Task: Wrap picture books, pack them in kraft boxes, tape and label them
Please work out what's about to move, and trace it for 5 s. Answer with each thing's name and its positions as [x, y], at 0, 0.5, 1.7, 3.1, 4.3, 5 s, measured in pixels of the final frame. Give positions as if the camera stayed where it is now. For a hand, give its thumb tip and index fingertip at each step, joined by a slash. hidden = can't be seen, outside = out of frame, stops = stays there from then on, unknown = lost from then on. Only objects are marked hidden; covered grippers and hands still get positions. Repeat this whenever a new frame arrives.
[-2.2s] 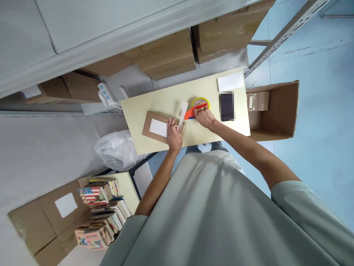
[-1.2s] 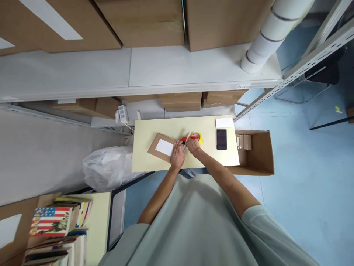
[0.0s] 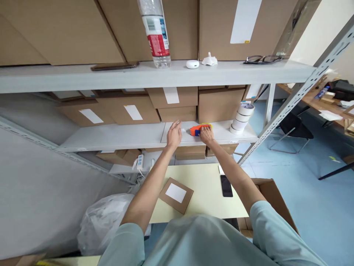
small kraft box: [176, 195] [176, 195] [191, 195] [202, 182] stops
strip of clear tape: [183, 131] [197, 146] [193, 159] stops
left hand: [181, 126]/[183, 122] [199, 159]/[201, 156] [179, 192]/[180, 202] [189, 197]/[189, 191] unknown
right hand: [200, 133]/[202, 128] [223, 166]/[221, 163] [204, 215]/[202, 203] [217, 193]/[216, 188] [231, 171]/[231, 168] [226, 168]/[227, 165]

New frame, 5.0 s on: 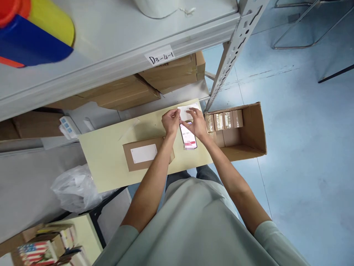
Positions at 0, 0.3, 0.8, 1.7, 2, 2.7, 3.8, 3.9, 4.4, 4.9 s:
white adhesive label: [187, 112] [190, 110] [207, 106] [220, 139] [200, 182] [176, 220] outside [164, 263] [150, 235] [129, 202]
label backing paper: hidden hidden hidden hidden hidden hidden hidden hidden [156, 213] [104, 167]
left hand: [179, 109]/[180, 110] [184, 106]/[185, 106] [192, 119]/[198, 107] [202, 134]/[204, 132] [182, 198]/[186, 193] [156, 260]/[161, 250] [179, 251]/[184, 255] [179, 249]/[184, 254] [157, 229]/[162, 231] [96, 178]/[101, 177]
right hand: [182, 117]/[186, 111] [194, 107]/[193, 110] [218, 104]/[215, 111] [236, 143]/[231, 146] [231, 176]/[229, 182] [219, 200]/[219, 202] outside/[182, 265] [181, 263]/[182, 255] [164, 228]/[170, 228] [129, 212]/[150, 204]

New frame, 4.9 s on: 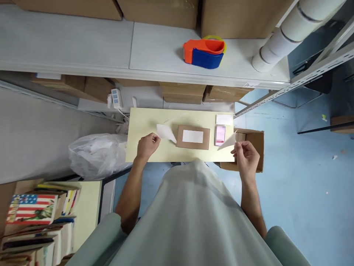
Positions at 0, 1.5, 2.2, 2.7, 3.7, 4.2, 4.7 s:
strip of clear tape: [167, 121] [167, 121] [174, 112] hidden hidden hidden hidden
white adhesive label: [228, 142] [158, 145] [183, 151] [168, 143] [200, 139] [195, 138] [192, 143]
label backing paper: [166, 133] [85, 119] hidden hidden hidden hidden hidden
left hand: [159, 139]/[159, 140] [107, 121]/[93, 118] [171, 126]/[173, 121] unknown
right hand: [238, 142]/[236, 147] [162, 146]/[169, 152] [187, 153]/[189, 160] [170, 143]/[175, 149] [193, 146]/[191, 148] [208, 142]/[208, 145] [205, 146]/[205, 149]

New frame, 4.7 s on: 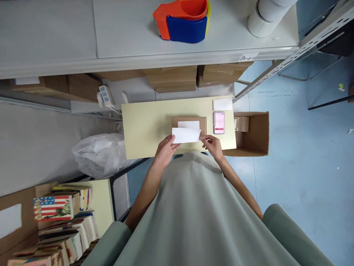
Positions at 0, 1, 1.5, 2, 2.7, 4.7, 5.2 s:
white adhesive label: [186, 135] [190, 130] [189, 127] [189, 127] [189, 127] [184, 128] [188, 127]
left hand: [175, 136]/[174, 136] [180, 130]/[179, 132] [178, 127]/[180, 130] [178, 127]/[179, 130] [179, 128]/[179, 130] [183, 134]/[175, 133] [180, 134]/[168, 132]
right hand: [200, 137]/[201, 140] [200, 132]/[202, 136] [200, 129]/[200, 132] [200, 129]/[200, 131] [197, 124]/[197, 126] [182, 125]/[184, 126] [198, 133]/[203, 134]

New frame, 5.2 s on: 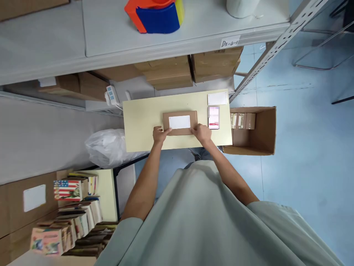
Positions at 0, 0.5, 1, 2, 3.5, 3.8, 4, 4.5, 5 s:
small kraft box: [180, 123] [186, 136] [204, 157] [256, 138] [229, 136] [229, 136] [229, 136] [229, 136] hidden
white adhesive label: [179, 122] [183, 132] [203, 153] [271, 135] hidden hidden hidden hidden hidden
left hand: [172, 129]/[162, 127] [169, 145]/[169, 144] [188, 163]/[187, 161] [261, 140]/[256, 133] [236, 140]/[236, 138] [251, 141]/[253, 141] [259, 145]/[259, 146] [213, 199]/[212, 192] [133, 265]/[140, 251]
right hand: [189, 128]/[195, 129] [201, 144]/[202, 138] [221, 167]/[218, 162] [269, 151]/[264, 151] unknown

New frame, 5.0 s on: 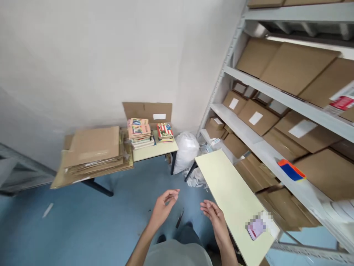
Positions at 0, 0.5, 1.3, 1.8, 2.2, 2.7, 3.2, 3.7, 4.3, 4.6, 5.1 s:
small pink picture book: [139, 131] [139, 131] [138, 132] [156, 128] [187, 132] [238, 150] [245, 151] [243, 152] [240, 154] stops
left hand: [179, 196]/[178, 197] [149, 158]/[149, 161] [136, 136]/[140, 132] [155, 127]/[157, 132] [185, 129]/[188, 136] [235, 150]/[235, 157] [242, 148]/[239, 150] [239, 147]/[237, 149] [237, 149]/[234, 151] [239, 150]/[233, 153] [239, 146]/[234, 152]
right hand: [208, 203]/[203, 202] [171, 152]/[168, 157] [157, 124]/[156, 132] [166, 132]/[166, 139] [190, 135]/[190, 137] [238, 151]/[232, 153] [252, 154]/[246, 155] [249, 157]/[247, 156] [247, 159]/[244, 160] [245, 158]/[241, 162] [249, 159]/[242, 160]

